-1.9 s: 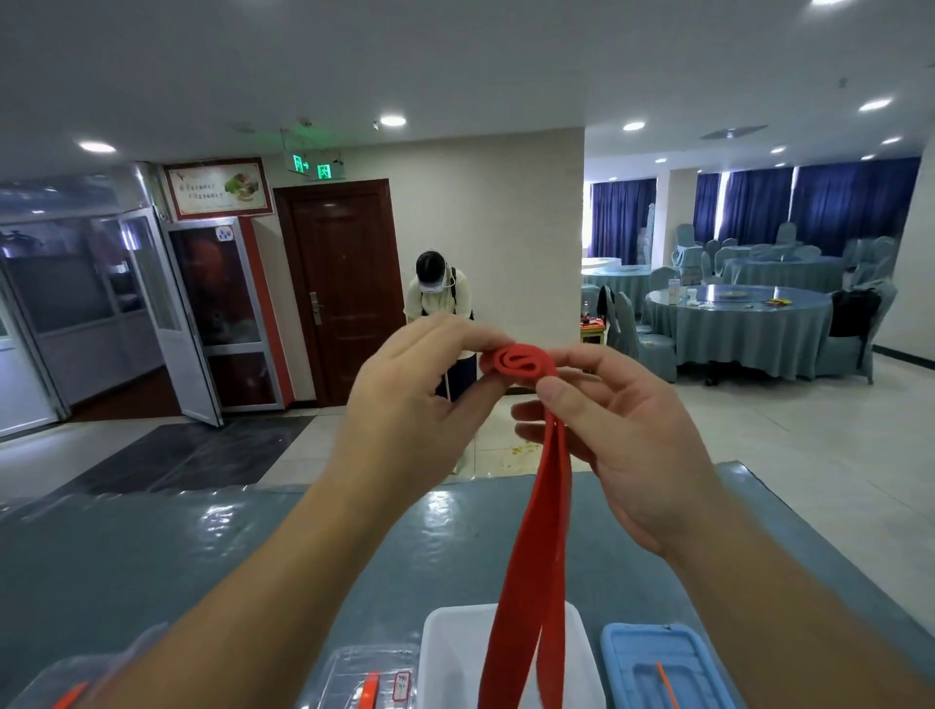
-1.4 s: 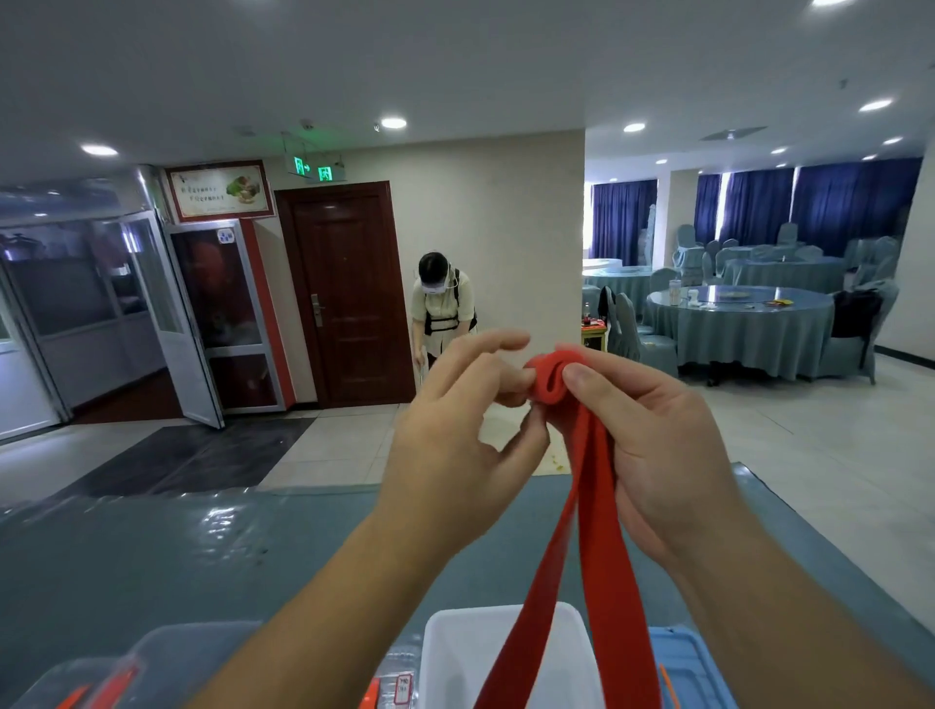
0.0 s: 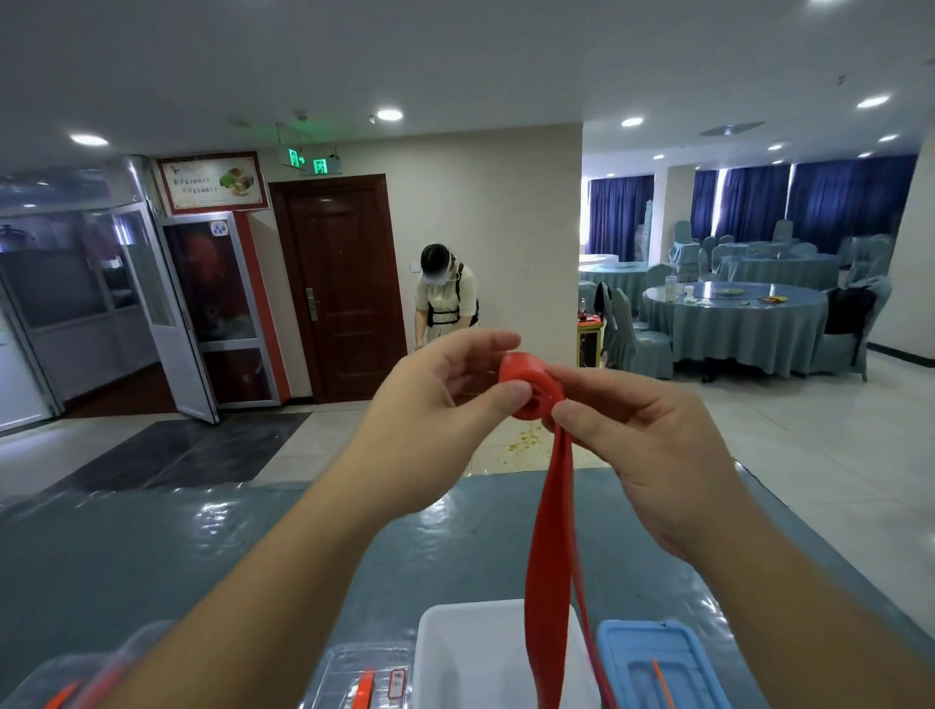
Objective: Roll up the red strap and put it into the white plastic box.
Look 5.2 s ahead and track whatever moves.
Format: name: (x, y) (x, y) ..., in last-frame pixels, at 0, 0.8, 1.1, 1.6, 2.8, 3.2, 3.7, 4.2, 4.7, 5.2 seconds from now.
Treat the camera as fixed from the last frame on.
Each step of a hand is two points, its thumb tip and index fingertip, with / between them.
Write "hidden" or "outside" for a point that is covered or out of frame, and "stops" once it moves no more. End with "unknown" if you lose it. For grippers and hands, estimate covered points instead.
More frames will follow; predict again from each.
red strap: (532, 389) (536, 406) (535, 382) (518, 407) (502, 446) (502, 441) (504, 401) (510, 406) (505, 435) (497, 424)
left hand: (519, 393)/(517, 342) (542, 411)/(535, 384) (517, 376)/(533, 363) (505, 420)/(518, 384) (507, 459)/(507, 421) (508, 448)/(507, 411) (501, 414)/(504, 378) (501, 405)/(505, 380) (508, 429)/(511, 400) (505, 422)/(507, 388)
right hand: (565, 413)/(548, 370) (561, 409)/(546, 368) (567, 406)/(558, 347) (538, 423)/(529, 368) (525, 462)/(512, 407) (533, 454)/(519, 398) (544, 419)/(530, 359) (543, 423)/(531, 366) (529, 441)/(516, 391) (539, 425)/(520, 374)

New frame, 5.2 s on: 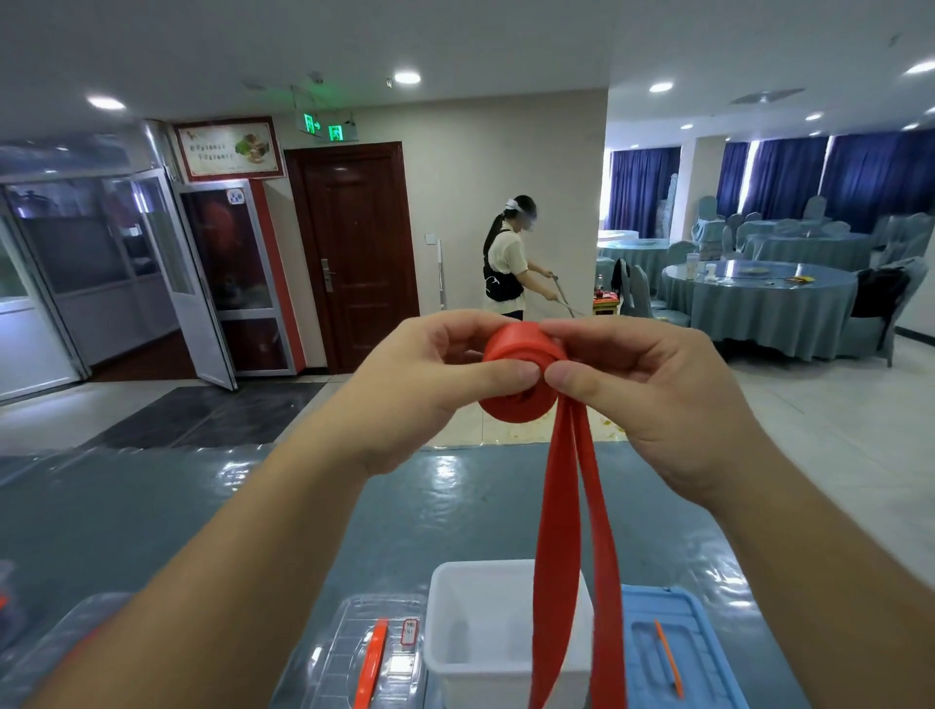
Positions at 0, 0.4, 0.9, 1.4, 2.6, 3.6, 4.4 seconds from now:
red strap: (522, 373) (530, 377) (532, 405) (534, 349) (540, 364) (535, 366) (531, 376)
left hand: (529, 371)/(532, 340) (526, 362)/(540, 344) (529, 401)/(531, 373) (526, 353)/(531, 324) (544, 381)/(531, 333) (539, 381)/(532, 334) (536, 391)/(530, 343)
right hand: (564, 372)/(546, 324) (571, 366)/(559, 325) (557, 408)/(546, 355) (581, 369)/(572, 310) (588, 366)/(581, 313) (585, 368)/(579, 319) (576, 373)/(575, 319)

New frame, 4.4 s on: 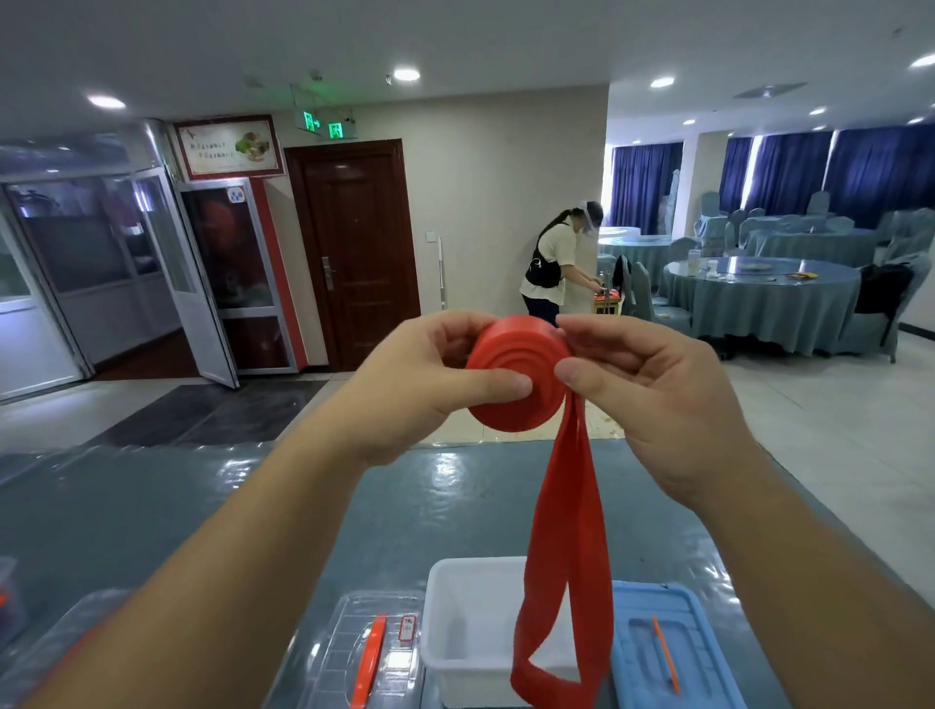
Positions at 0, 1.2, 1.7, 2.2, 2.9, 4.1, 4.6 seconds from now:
red strap: (519, 374) (531, 370) (539, 378) (540, 398) (531, 392) (542, 415) (549, 401)
left hand: (524, 389)/(519, 341) (527, 388)/(529, 350) (539, 384)/(535, 352) (534, 410)/(536, 364) (539, 408)/(531, 354) (540, 422)/(544, 373) (549, 402)/(550, 365)
right hand: (563, 371)/(562, 317) (590, 374)/(576, 321) (597, 364)/(584, 322) (594, 375)/(580, 335) (587, 385)/(574, 342) (575, 386)/(573, 356) (600, 366)/(582, 339)

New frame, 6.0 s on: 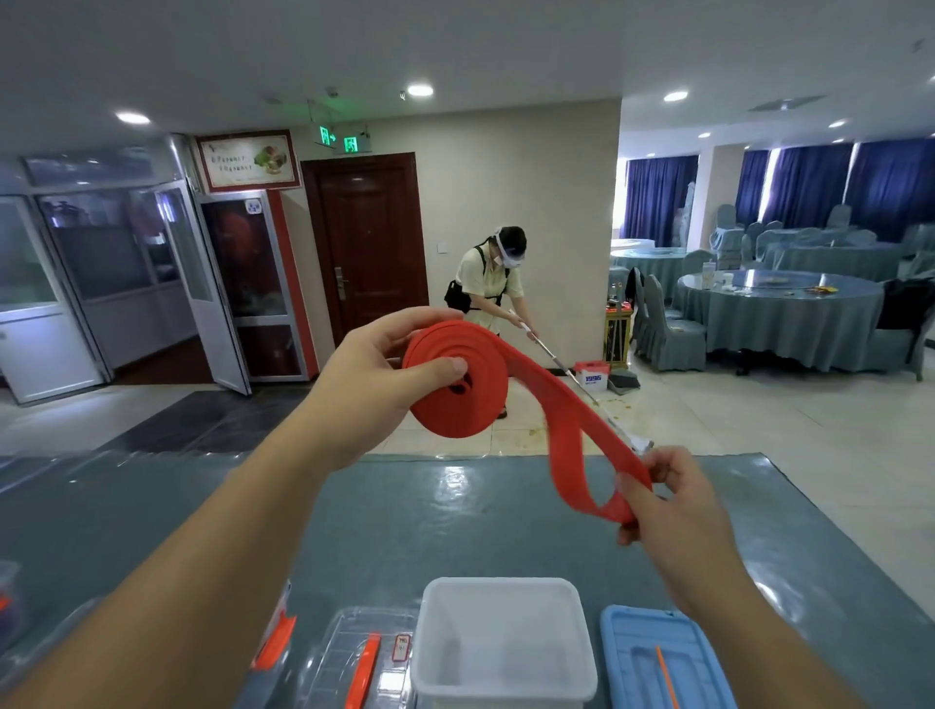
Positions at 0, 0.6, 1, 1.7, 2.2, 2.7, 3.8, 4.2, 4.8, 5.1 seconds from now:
red strap: (459, 380) (485, 406) (513, 421) (526, 398) (534, 413) (520, 404) (530, 441) (556, 452) (583, 501) (572, 545)
left hand: (466, 361)/(463, 311) (492, 399)/(501, 340) (519, 416)/(526, 339) (518, 402)/(511, 367) (528, 423)/(526, 389) (511, 404)/(516, 386) (533, 446)/(526, 409) (544, 443)/(544, 438) (561, 492)/(557, 498) (557, 540)/(560, 546)
right hand: (625, 478)/(631, 472) (594, 423)/(589, 391) (555, 417)/(542, 369) (581, 392)/(570, 344) (594, 381)/(577, 360) (584, 383)/(569, 360) (592, 393)/(576, 380) (609, 401)/(590, 404) (652, 489)/(634, 497) (635, 552)/(620, 536)

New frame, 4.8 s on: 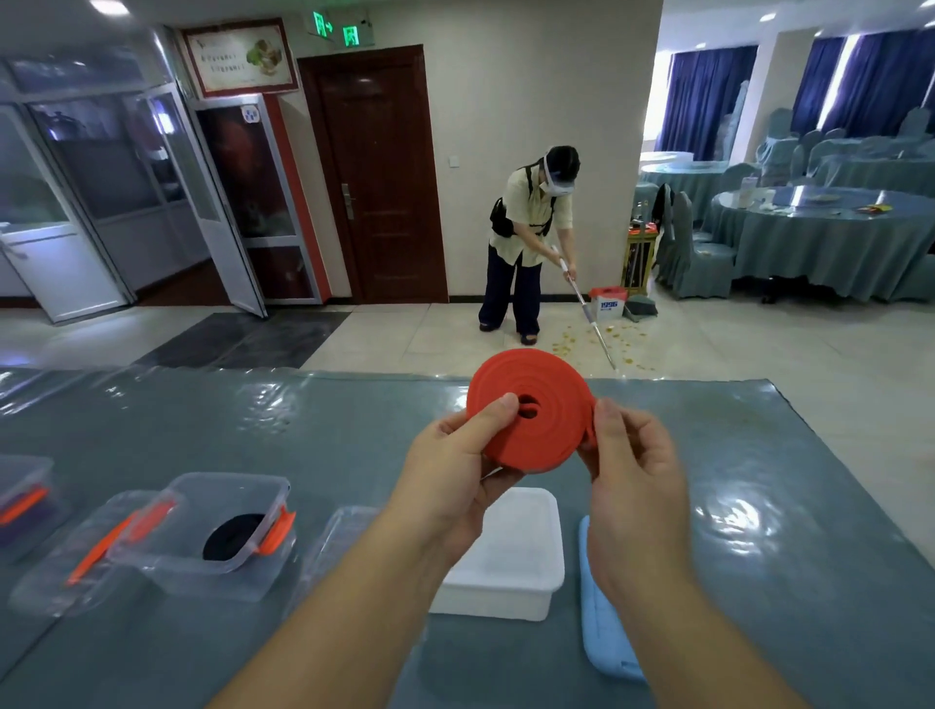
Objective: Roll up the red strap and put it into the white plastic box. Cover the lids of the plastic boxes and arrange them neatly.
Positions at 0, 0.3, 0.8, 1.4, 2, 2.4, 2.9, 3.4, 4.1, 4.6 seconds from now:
red strap: (530, 411) (522, 455) (500, 507) (483, 529) (488, 556) (488, 561) (488, 561) (485, 543) (490, 557) (490, 557)
left hand: (515, 403)/(517, 411) (515, 451)/(521, 457) (489, 500)/(494, 505) (464, 514)/(460, 513) (474, 543)/(468, 550) (471, 549)/(463, 550) (476, 549)/(463, 553) (482, 557)/(487, 554) (577, 606)/(586, 598) (558, 663)/(558, 654)
right hand: (609, 402)/(591, 410) (592, 464)/(579, 449) (525, 520)/(532, 499) (506, 532)/(505, 510) (505, 550)/(503, 535) (507, 557)/(507, 541) (512, 554)/(518, 551) (512, 543)/(513, 547) (649, 636)/(654, 627) (630, 603)/(652, 598)

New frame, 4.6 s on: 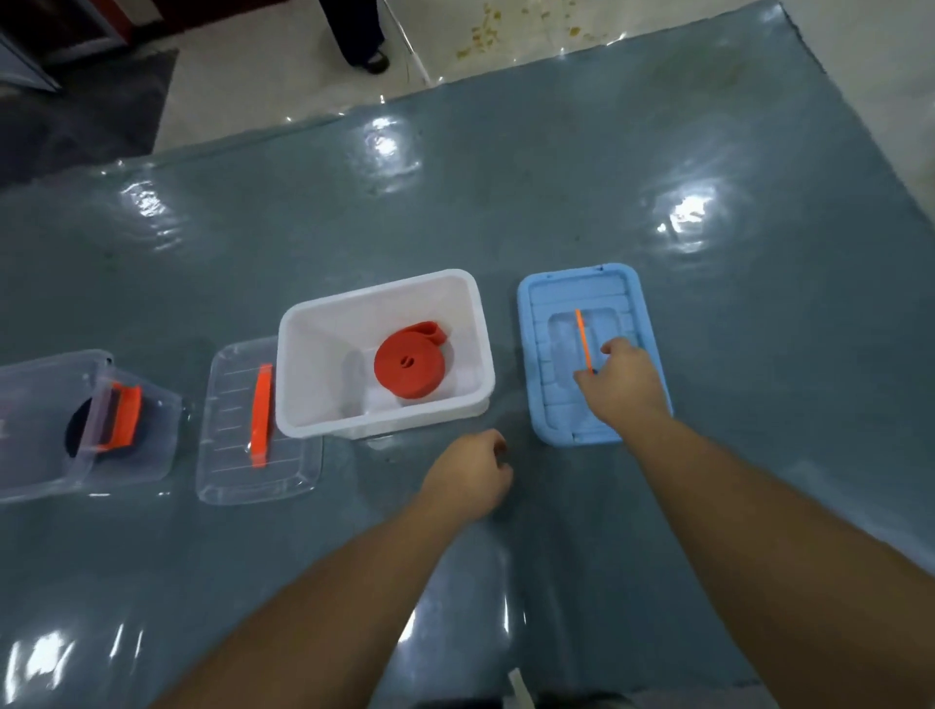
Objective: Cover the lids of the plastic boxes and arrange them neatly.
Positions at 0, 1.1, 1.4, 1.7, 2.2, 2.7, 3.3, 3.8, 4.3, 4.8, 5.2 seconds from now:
blue lid with orange handle: (589, 348) (521, 289) (420, 321) (393, 343) (382, 351) stops
left hand: (501, 464)/(502, 448) (417, 430)/(424, 418) (284, 401)/(296, 410) (266, 393)/(267, 391) (269, 397)/(272, 389) (276, 413)/(273, 385) (278, 415)/(280, 384) (268, 528)/(270, 484) (155, 656)/(156, 599) outside/(8, 608) outside/(8, 611)
right hand: (579, 374)/(604, 359) (563, 286)/(559, 295) (454, 302)/(447, 305) (419, 323)/(406, 326) (398, 334)/(392, 331) (407, 367)/(402, 357) (360, 422)/(380, 381) (349, 530)/(367, 479) (277, 618)/(298, 561) (100, 611)/(133, 563) (43, 617)/(78, 577)

